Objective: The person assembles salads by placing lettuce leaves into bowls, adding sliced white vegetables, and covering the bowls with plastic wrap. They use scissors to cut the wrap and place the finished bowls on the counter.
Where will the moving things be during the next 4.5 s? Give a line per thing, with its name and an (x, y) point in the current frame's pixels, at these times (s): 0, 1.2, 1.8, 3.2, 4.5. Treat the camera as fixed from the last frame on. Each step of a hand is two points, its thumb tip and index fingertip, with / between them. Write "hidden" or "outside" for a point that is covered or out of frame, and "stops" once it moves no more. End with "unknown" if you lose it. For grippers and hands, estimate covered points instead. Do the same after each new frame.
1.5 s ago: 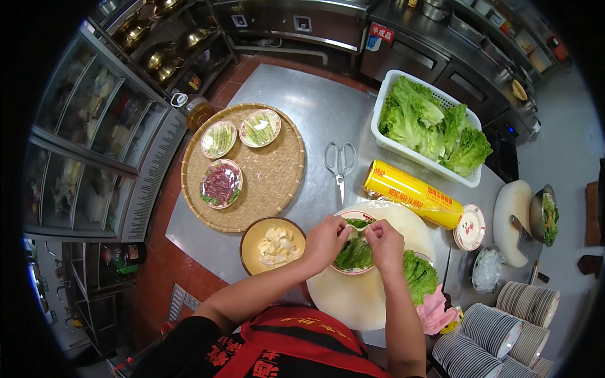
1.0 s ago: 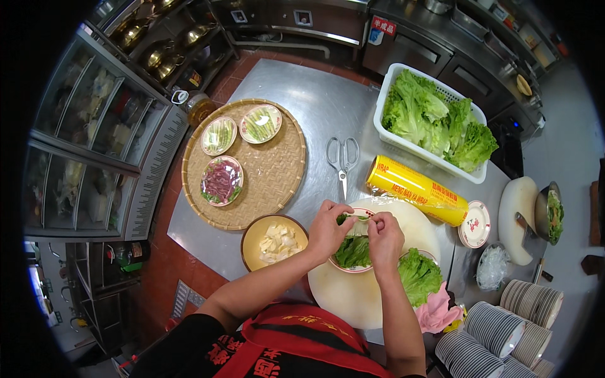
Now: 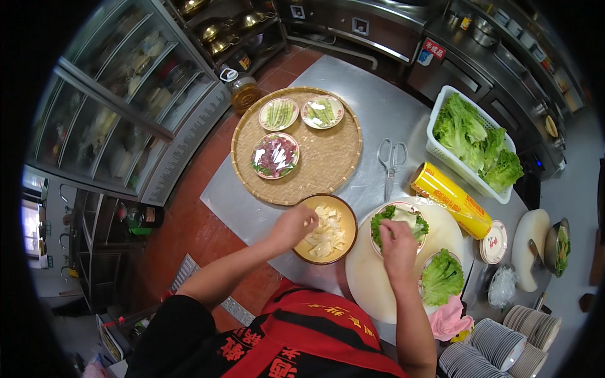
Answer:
pale white slice: hidden (395, 245) (413, 233) (410, 223) hidden
pale white slice: hidden hidden hidden (323, 220) (359, 222)
left hand: (317, 226)/(316, 221) (391, 238)/(388, 238) (412, 224)/(415, 217) (324, 224)/(319, 225) (361, 225)/(361, 227)
right hand: (385, 228)/(387, 222) (403, 248)/(397, 243) (410, 240)/(419, 241) (354, 242)/(356, 233) (390, 223)/(395, 218)

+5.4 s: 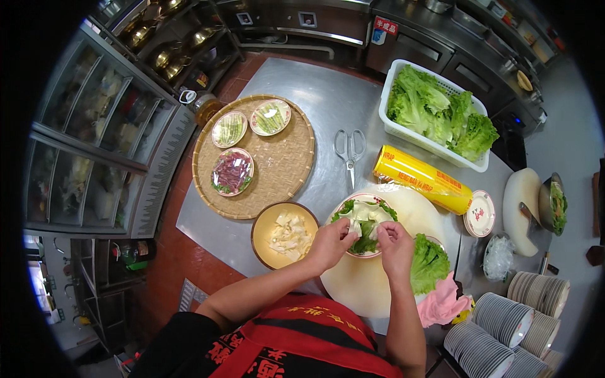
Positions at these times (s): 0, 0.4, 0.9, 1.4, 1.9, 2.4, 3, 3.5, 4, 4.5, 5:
pale white slice: hidden hidden hidden hidden hidden (297, 235) (315, 243) (367, 240) (355, 238) stops
left hand: (353, 234)/(355, 232) (343, 241)/(355, 227) (340, 236)/(348, 226) (351, 224)/(356, 218) (279, 244)/(278, 236) (293, 237)/(291, 234) (314, 236)/(317, 233) (365, 238)/(363, 237) (353, 233)/(351, 224) (352, 230)/(350, 225) (281, 232)/(274, 230)
right hand: (378, 228)/(379, 227) (370, 233)/(371, 226) (378, 251)/(377, 244) (379, 253)/(378, 247) (310, 251)/(312, 246) (316, 240)/(319, 236) (384, 237)/(383, 241) (391, 238)/(397, 227) (359, 240)/(363, 242) (360, 241)/(367, 242) (343, 250)/(346, 248)

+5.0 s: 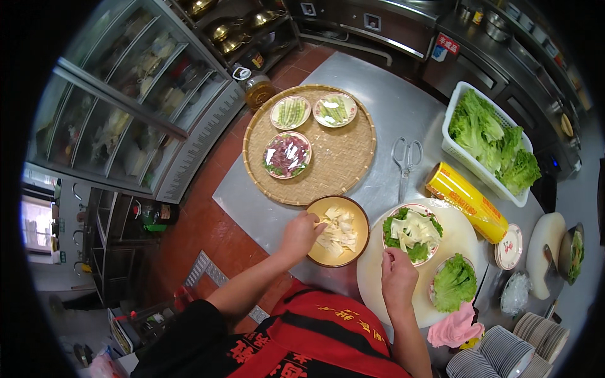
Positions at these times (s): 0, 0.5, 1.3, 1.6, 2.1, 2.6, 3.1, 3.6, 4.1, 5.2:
pale white slice: hidden (336, 217) (386, 270) (410, 256) (406, 249) (414, 250) (414, 250) (414, 250) hidden hidden
pale white slice: hidden hidden hidden hidden hidden hidden (336, 225) (362, 254) (419, 253) (420, 249)
left hand: (326, 225)/(318, 222) (334, 216)/(328, 217) (380, 267)/(382, 266) (405, 256)/(402, 255) (399, 254)/(394, 248) (317, 228)/(314, 225) (333, 233)/(333, 227) (357, 248)/(360, 254) (413, 250)/(411, 245) (319, 233)/(319, 224)
right hand: (387, 254)/(390, 253) (381, 260)/(384, 257) (397, 266)/(393, 265) (417, 256)/(419, 256) (413, 249)/(419, 248) (418, 264)/(420, 262) (394, 275)/(396, 272) (381, 264)/(382, 255) (421, 251)/(421, 254) (402, 276)/(402, 278)

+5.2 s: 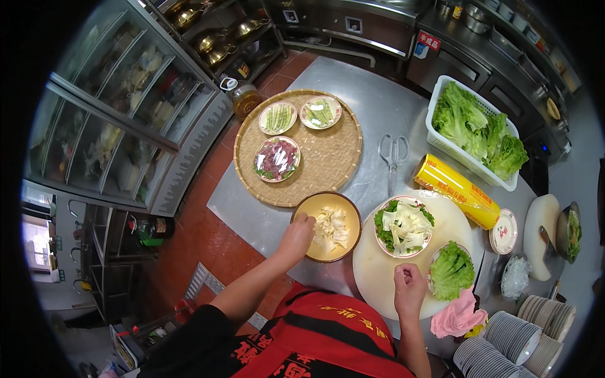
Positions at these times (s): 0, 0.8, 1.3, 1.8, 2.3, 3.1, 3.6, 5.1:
pale white slice: hidden (327, 230) (396, 229) (392, 236) (387, 234) (389, 234) (389, 234) hidden
pale white slice: hidden hidden hidden hidden hidden hidden (334, 222) (409, 287)
left hand: (313, 234)/(312, 225) (327, 242)/(327, 241) (379, 232)/(391, 229) (369, 236)/(380, 231) (365, 238)/(378, 232) (316, 228)/(314, 223) (330, 228)/(335, 224) (407, 287)/(406, 281)
right hand: (399, 268)/(398, 270) (384, 269)/(384, 269) (399, 231)/(398, 230) (409, 241)/(412, 236) (385, 255)/(384, 241) (385, 267)/(385, 260) (452, 289)/(459, 284) (416, 288)/(415, 285)

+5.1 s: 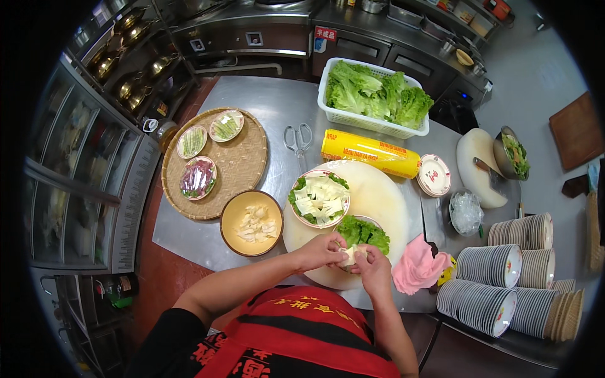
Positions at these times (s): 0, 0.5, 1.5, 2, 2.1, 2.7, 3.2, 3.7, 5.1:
pale white slice: (351, 254) (366, 230) (359, 230) stops
pale white slice: hidden hidden hidden (261, 214) (269, 218) (352, 258) (371, 234) stops
left hand: (347, 254)/(346, 250) (358, 227)/(355, 224) (264, 231)/(260, 229) (264, 219)/(264, 215) (273, 226)/(273, 219) (354, 249)/(354, 244) (364, 224)/(365, 220) (238, 231)/(235, 225) (314, 233)/(316, 230)
right hand: (357, 252)/(357, 251) (375, 234)/(380, 235) (366, 248)/(367, 240) (350, 257)/(351, 249) (339, 256)/(339, 247) (358, 254)/(360, 246) (378, 233)/(381, 231) (396, 247)/(396, 246) (313, 250)/(321, 236)

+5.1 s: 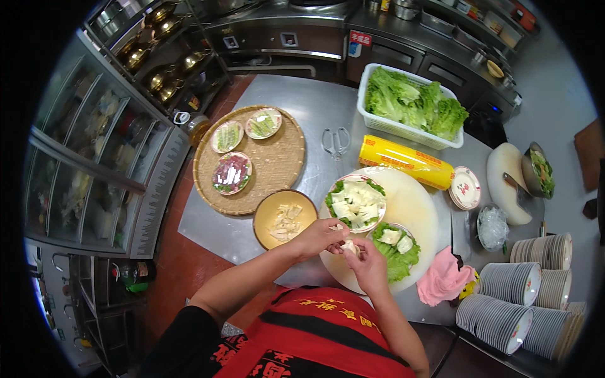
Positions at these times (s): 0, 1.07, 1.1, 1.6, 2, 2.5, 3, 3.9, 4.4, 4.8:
pale white slice: (348, 246) (393, 249) (393, 249) (378, 253) (367, 265) (374, 252) (373, 250) (388, 237) stops
left hand: (347, 237)/(348, 234) (380, 248)/(382, 233) (381, 248)/(383, 238) (376, 242)/(380, 249) (369, 256)/(367, 261) (369, 245)/(364, 246) (365, 247)/(360, 244) (383, 230)/(380, 229) (381, 229)/(378, 227) (377, 233)/(378, 232)
right hand: (344, 254)/(352, 241) (396, 254)/(400, 252) (394, 255)/(399, 252) (391, 264)/(393, 262) (391, 261)/(390, 261) (386, 252)/(386, 254) (384, 252)/(385, 250) (400, 233)/(403, 229) (397, 232)/(398, 227) (394, 233)/(395, 230)

